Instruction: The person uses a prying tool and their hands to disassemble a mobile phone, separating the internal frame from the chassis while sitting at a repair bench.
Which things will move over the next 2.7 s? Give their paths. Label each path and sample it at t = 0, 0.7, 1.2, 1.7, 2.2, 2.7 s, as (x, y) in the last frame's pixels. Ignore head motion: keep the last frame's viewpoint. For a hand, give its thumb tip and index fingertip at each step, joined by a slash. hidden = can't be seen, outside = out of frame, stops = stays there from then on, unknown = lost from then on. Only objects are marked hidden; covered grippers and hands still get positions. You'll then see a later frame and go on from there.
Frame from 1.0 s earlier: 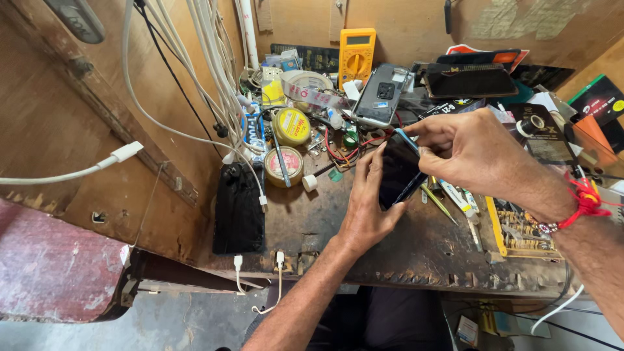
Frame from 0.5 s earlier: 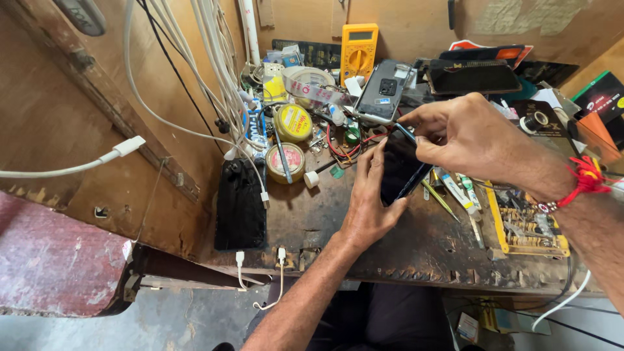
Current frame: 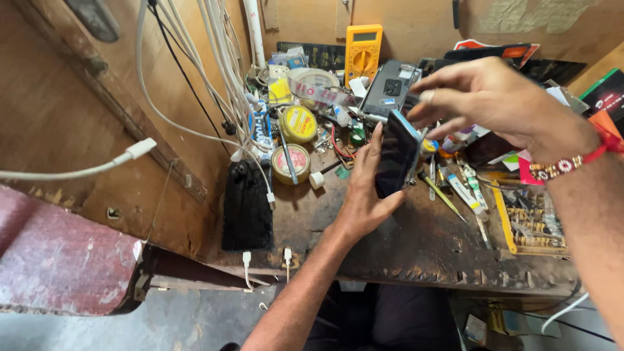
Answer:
blue smartphone with exposed internals: (398, 155) (391, 180) stops
left hand: (401, 193)/(375, 124) (362, 165)/(400, 153) (363, 156)/(405, 161) (366, 157)/(407, 165) (365, 158)/(406, 165) (370, 159)/(409, 170)
right hand: (425, 97)/(410, 91) (426, 151)/(417, 142) (422, 155)/(420, 139) (424, 157)/(421, 144) (424, 158)/(422, 145) (428, 156)/(426, 141)

